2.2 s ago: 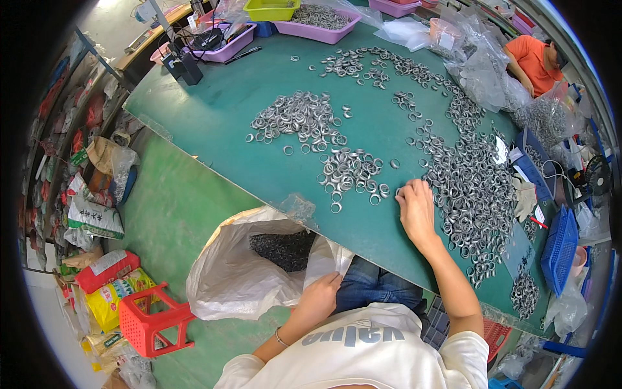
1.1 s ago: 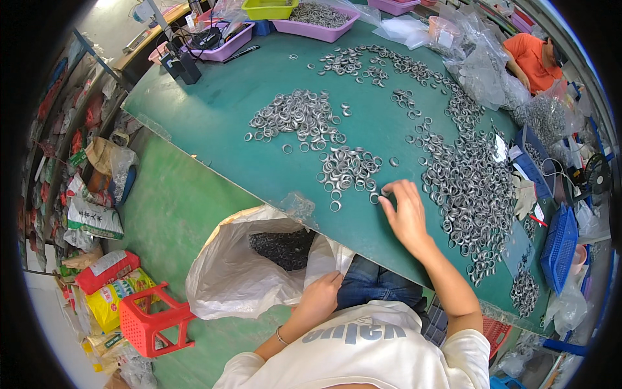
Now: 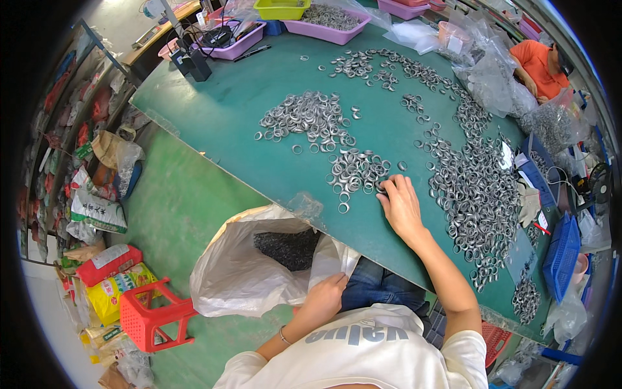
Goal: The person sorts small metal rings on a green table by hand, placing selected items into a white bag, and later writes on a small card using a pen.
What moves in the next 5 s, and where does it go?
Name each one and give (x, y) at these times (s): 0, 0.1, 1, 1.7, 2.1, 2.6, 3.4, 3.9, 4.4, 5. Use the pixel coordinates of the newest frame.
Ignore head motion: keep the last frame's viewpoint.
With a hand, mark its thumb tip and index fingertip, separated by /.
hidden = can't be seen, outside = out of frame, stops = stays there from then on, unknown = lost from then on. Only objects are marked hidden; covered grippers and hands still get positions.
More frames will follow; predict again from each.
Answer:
small stack of metal rings: hidden hidden hidden (396, 205) (399, 200) (352, 228) (346, 234) (367, 234) (397, 253) (369, 243)
left hand: (340, 290)/(346, 279) (340, 290)/(346, 279) (342, 291)/(346, 280) (341, 290)/(346, 279) (341, 290)/(346, 279) (341, 290)/(346, 278) (339, 291)/(347, 279) (352, 274)/(347, 251) (395, 265)/(397, 242) (373, 248)/(377, 235)
right hand: (381, 197)/(385, 188) (383, 199)/(386, 191) (373, 207)/(374, 187) (396, 206)/(399, 203) (401, 199)/(400, 198) (357, 225)/(351, 224) (351, 230)/(342, 228) (374, 231)/(362, 227) (405, 252)/(395, 242) (510, 192)/(503, 194)

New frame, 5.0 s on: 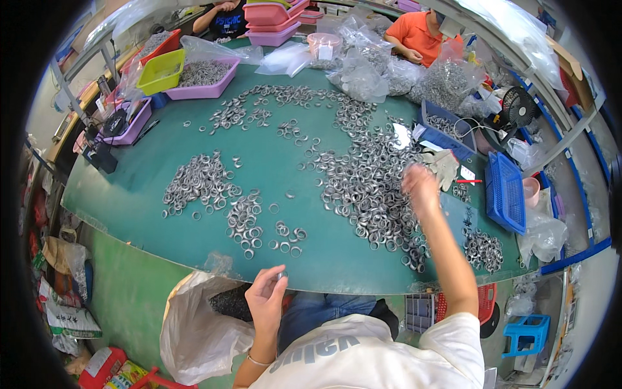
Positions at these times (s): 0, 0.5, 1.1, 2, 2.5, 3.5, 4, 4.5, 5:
small stack of metal rings: (281, 276) (296, 280) hidden hidden hidden hidden hidden hidden hidden
small stack of metal rings: hidden (298, 235) (306, 233) (297, 232) (293, 239) (268, 271) hidden hidden hidden
silver metal ring: hidden hidden hidden hidden (277, 228) (277, 228) (288, 226) (278, 242) hidden
left hand: (287, 279)/(285, 266) (298, 286)/(295, 273) (281, 303)/(274, 290) (290, 324)/(288, 316) (288, 321)/(286, 318) (288, 322)/(289, 316) stops
right hand: (412, 169)/(406, 174) (322, 251)/(316, 244) (314, 235)/(310, 228) (305, 242)/(301, 231) (298, 250)/(297, 242) (272, 271)/(270, 269) (292, 224)/(290, 219) (280, 242)/(282, 238) (247, 239)/(242, 230)

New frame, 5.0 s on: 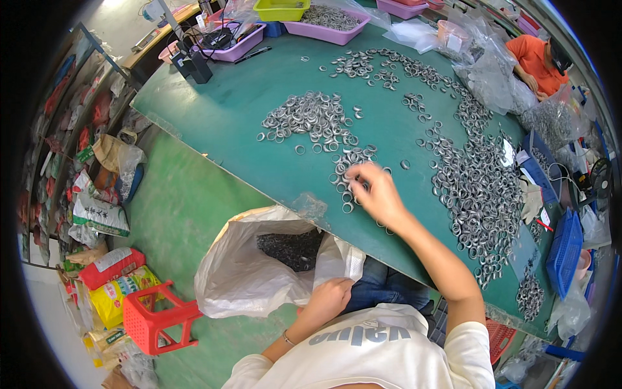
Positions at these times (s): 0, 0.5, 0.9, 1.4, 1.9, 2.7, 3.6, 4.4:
small stack of metal rings: hidden hidden (403, 190) (391, 196) (351, 228) hidden hidden hidden
small stack of metal rings: hidden hidden hidden hidden hidden hidden (391, 184) (373, 186)
right hand: (349, 192)/(346, 181) (378, 206)/(375, 195) (403, 190)/(399, 184) (394, 195)/(391, 189) (355, 231)/(356, 229) (397, 199)/(395, 190) (352, 225)/(348, 216) (369, 194)/(375, 190)

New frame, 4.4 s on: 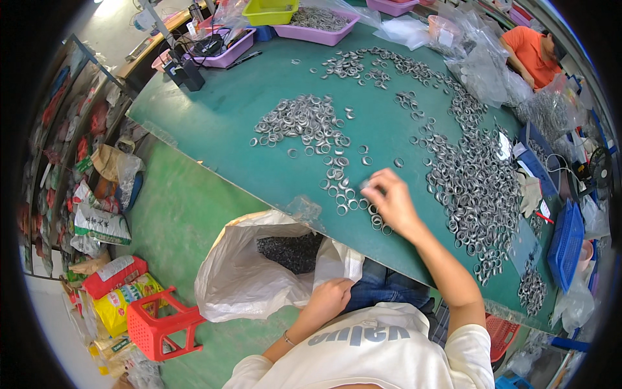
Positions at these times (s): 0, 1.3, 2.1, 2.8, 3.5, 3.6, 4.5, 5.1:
right hand: (364, 195)/(369, 190) (370, 165)/(374, 160) (356, 186)/(352, 179) (361, 190)/(357, 185) (342, 163)/(345, 154) (342, 163)/(344, 155) (345, 178)/(338, 163) (365, 176)/(361, 168)

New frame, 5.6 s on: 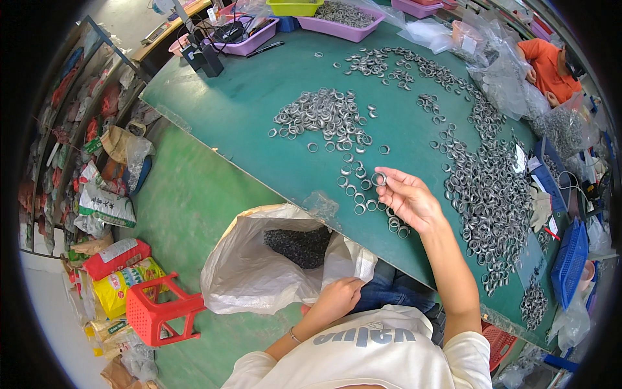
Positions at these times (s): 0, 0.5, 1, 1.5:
silver metal ring: (379, 179) (379, 196) (386, 189) (371, 186)
right hand: (388, 178)/(375, 169) (395, 198)/(375, 184) (393, 183)/(380, 174) (370, 186)/(371, 181)

